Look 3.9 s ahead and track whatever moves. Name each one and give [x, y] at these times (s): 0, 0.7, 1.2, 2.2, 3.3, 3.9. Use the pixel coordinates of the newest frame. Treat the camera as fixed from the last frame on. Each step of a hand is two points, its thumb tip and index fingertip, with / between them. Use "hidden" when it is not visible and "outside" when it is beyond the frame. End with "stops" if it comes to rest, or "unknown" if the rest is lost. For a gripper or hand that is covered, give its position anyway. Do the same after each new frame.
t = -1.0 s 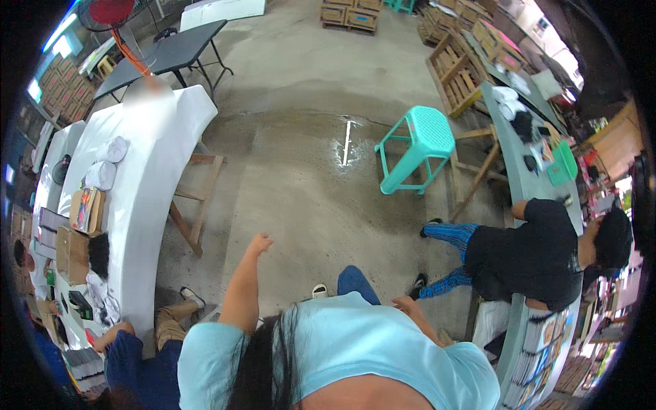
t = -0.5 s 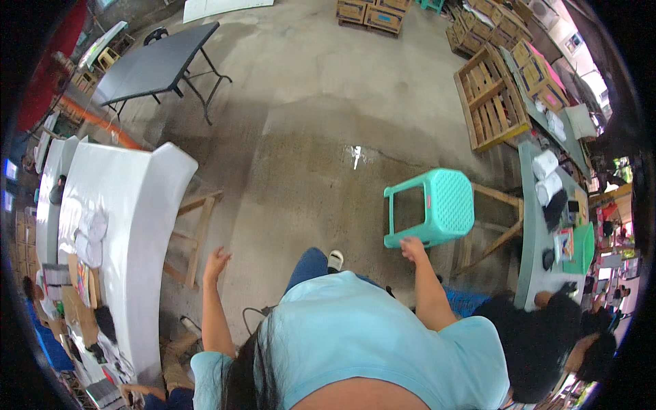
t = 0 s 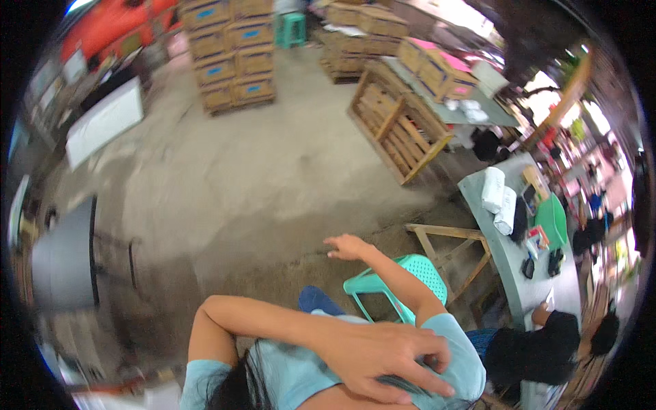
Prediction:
teal plastic stool: hidden [277, 22] [277, 22] [277, 22] [273, 6] [268, 2]
left hand: [414, 404]/[440, 392] [360, 32]/[374, 30] [324, 27]/[325, 24] outside outside [254, 8]/[252, 8]
right hand: [331, 257]/[327, 243] [345, 103]/[344, 99] [353, 100]/[356, 103] [312, 24]/[312, 25] [274, 0]/[272, 1] [259, 5]/[256, 6]

